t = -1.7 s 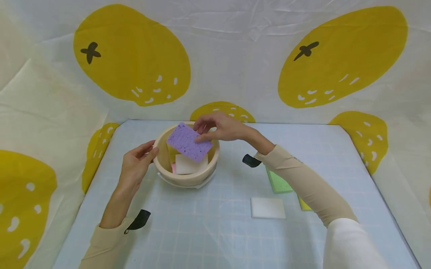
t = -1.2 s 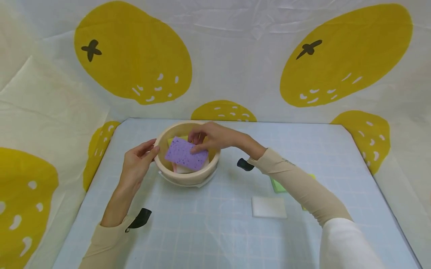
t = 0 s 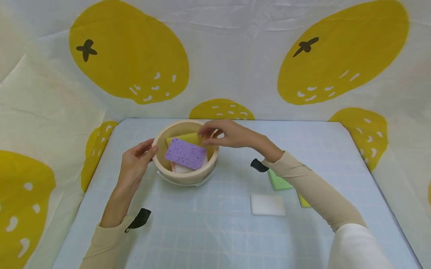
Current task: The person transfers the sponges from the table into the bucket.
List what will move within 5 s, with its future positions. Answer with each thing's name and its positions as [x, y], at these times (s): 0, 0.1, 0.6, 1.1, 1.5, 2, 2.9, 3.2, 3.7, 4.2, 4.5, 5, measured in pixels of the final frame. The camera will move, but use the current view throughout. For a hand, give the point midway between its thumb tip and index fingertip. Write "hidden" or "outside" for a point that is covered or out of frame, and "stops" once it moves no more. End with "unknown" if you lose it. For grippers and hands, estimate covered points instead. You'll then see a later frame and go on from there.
green speckled sponge: [279, 179] [279, 179] [279, 179] [279, 179] [279, 179] [279, 179] [280, 174] [280, 173] [280, 174] [278, 170] [277, 166] [272, 158]
right hand: [202, 141] [207, 138] [226, 135] [245, 138] [258, 141] [271, 151] [282, 165] [282, 166] [282, 163] [282, 159] [281, 154] [277, 145]

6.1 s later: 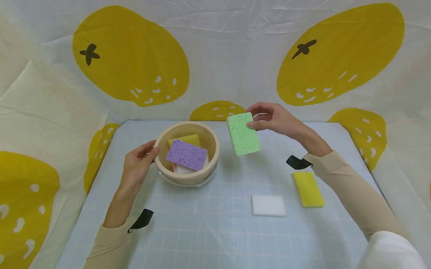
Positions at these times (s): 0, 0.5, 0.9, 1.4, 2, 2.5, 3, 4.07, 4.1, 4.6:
green speckled sponge: [243, 134] [226, 127] [208, 129] [195, 136] [193, 140] stops
right hand: [249, 120] [229, 113] [209, 114] [191, 123] [187, 127] [195, 126] [208, 128] [240, 141] [241, 142] [254, 153]

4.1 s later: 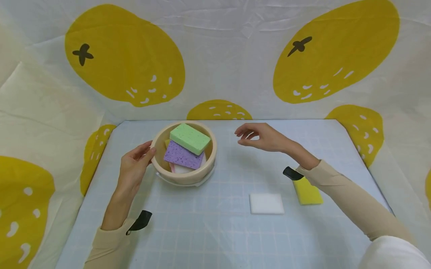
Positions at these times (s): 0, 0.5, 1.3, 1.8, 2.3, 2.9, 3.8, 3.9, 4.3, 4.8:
white sponge: [267, 203] [267, 203] [267, 203] [267, 203] [266, 205] [265, 206] [249, 188] [247, 186] [236, 177] [221, 166]
right hand: [238, 141] [251, 152] [262, 178] [261, 197] [260, 204] [262, 201] [252, 178] [250, 176] [240, 167] [226, 155]

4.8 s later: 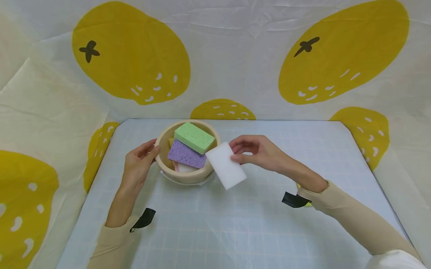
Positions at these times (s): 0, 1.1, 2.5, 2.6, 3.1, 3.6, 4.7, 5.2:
white sponge: [226, 166] [188, 148] [185, 153] stops
right hand: [231, 155] [191, 137] [194, 145] [198, 144] [218, 141] [242, 144] [285, 156] [305, 166]

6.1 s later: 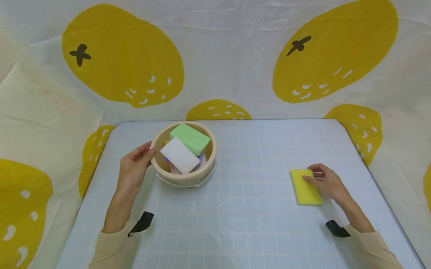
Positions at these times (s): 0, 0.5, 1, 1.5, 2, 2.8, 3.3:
yellow sponge: [306, 187] [301, 186] [293, 176] [279, 160] [255, 145] [219, 138] [198, 140]
right hand: [308, 173] [307, 167] [302, 151] [289, 138] [267, 127] [227, 119] [205, 122]

